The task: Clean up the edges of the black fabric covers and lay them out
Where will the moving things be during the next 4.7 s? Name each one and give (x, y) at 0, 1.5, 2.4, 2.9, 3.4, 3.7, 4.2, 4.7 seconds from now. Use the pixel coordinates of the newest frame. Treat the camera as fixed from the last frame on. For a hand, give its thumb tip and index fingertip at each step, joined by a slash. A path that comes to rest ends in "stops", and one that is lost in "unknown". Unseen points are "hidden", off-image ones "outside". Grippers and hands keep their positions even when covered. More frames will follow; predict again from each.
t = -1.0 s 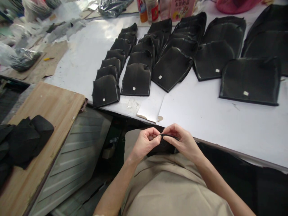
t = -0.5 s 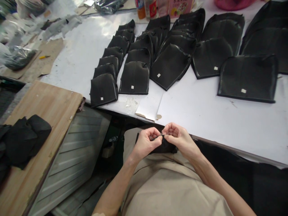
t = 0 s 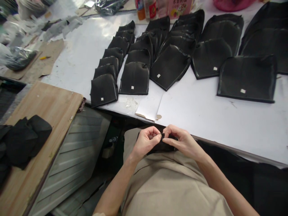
black fabric cover: (161, 145) (158, 143) (152, 135) (153, 137) stops
left hand: (162, 135)/(160, 138) (164, 139)/(158, 138) (139, 129)/(137, 132) (138, 128)/(136, 131) (139, 128)/(136, 131) (139, 129)/(136, 132) stops
right hand: (163, 140)/(167, 140) (163, 135)/(168, 137) (169, 132)/(169, 134) (170, 127)/(171, 135) (164, 134)/(167, 136) (165, 130)/(172, 135) (165, 128)/(172, 131) (167, 126)/(172, 131)

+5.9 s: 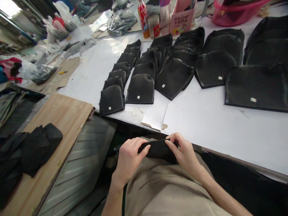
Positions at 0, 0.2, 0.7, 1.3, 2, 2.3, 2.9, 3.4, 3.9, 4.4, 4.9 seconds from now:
black fabric cover: (158, 150) (160, 151) (159, 151) (160, 152) (158, 157) (159, 157) (163, 159) stops
left hand: (149, 147)/(149, 146) (157, 147)/(157, 147) (155, 144)/(158, 146) (157, 141)/(159, 147) (162, 140)/(159, 146) (165, 144)/(160, 146) (166, 145)/(163, 147) (165, 146)/(163, 148) (166, 144)/(163, 148) (171, 148)/(167, 148) (170, 149)/(165, 150)
right hand: (167, 141)/(172, 145) (163, 143)/(167, 146) (166, 145)/(169, 148) (166, 145)/(167, 147) (168, 148)/(164, 153) (168, 146)/(168, 150) (168, 145)/(169, 140) (170, 146)/(170, 144) (169, 149)/(171, 152) (171, 143)/(173, 147) (171, 145)/(172, 148)

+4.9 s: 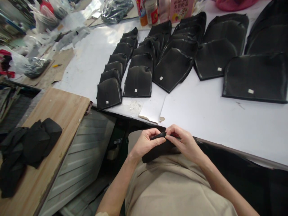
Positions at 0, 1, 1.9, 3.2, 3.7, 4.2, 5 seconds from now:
black fabric cover: (158, 149) (157, 152) (151, 149) (144, 148) hidden hidden hidden
black fabric cover with white sticker: (256, 78) (256, 78) (256, 78) (256, 78) (256, 78) (258, 82) (168, 134)
left hand: (166, 139)/(161, 140) (165, 140)/(159, 145) (147, 134)/(145, 142) unknown
right hand: (167, 136)/(168, 139) (164, 136)/(166, 140) (160, 137)/(164, 141) (168, 120)/(168, 127) (229, 106)/(226, 106) (256, 104)/(247, 107) (191, 127)/(194, 121)

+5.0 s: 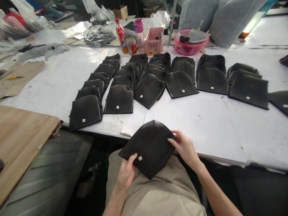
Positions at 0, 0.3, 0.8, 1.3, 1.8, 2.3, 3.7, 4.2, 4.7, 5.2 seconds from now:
black fabric cover with white sticker: (149, 148) (145, 151) (138, 151) (134, 156) (145, 153) (149, 157) (162, 187) (167, 200) (155, 186) (153, 192)
left hand: (136, 151)/(134, 143) (131, 152)/(129, 144) (122, 154)/(123, 148) (115, 159)/(110, 146) (114, 167)/(119, 155) (134, 172)/(140, 161) (155, 188)/(167, 175) (125, 160)/(128, 159) (115, 162)/(110, 165) (95, 166)/(88, 166)
right hand: (168, 138)/(170, 133) (166, 139)/(165, 139) (161, 146)/(157, 146) (146, 157)/(152, 156) (158, 150)/(164, 149) (159, 152)/(164, 151) (174, 203)/(179, 210) unknown

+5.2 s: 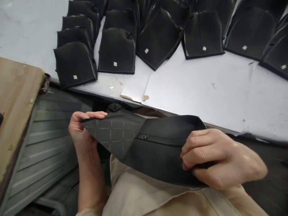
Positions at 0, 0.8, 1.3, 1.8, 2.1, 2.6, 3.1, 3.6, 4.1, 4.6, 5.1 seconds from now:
black fabric cover with white sticker: (160, 146) (172, 127) (152, 125) (150, 128) (149, 136) (147, 136) (145, 119) (149, 125) (141, 121) (139, 123) (138, 126)
left hand: (96, 121)/(89, 121) (109, 137)/(110, 140) (139, 141)/(142, 147) (134, 159)/(131, 151) (137, 144)/(145, 141) (141, 154)/(137, 133) (122, 133)/(121, 138) (109, 111)/(107, 106) (115, 113)/(118, 112) (113, 119)/(116, 118) (110, 119)/(115, 122)
right hand: (193, 168)/(206, 182) (174, 152)/(173, 158) (150, 152)/(147, 152) (152, 149)/(151, 152) (152, 152)/(151, 157) (163, 139)/(157, 146) (169, 109)/(171, 108) (156, 107)/(157, 106) unknown

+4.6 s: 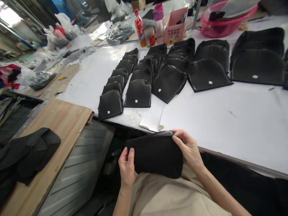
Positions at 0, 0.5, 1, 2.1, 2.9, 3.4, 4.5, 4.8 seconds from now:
left hand: (132, 149)/(134, 147) (130, 148)/(133, 151) (130, 149)/(133, 153) (157, 148)/(159, 148) (157, 142)/(156, 149) (155, 142)/(154, 148) (159, 144)/(156, 149) (158, 143)/(155, 148)
right hand: (173, 136)/(175, 139) (174, 137)/(177, 142) (173, 136)/(177, 142) (165, 143)/(170, 147) (159, 149)/(162, 150) (156, 148)/(159, 149) (160, 143)/(159, 138) (161, 140)/(160, 140)

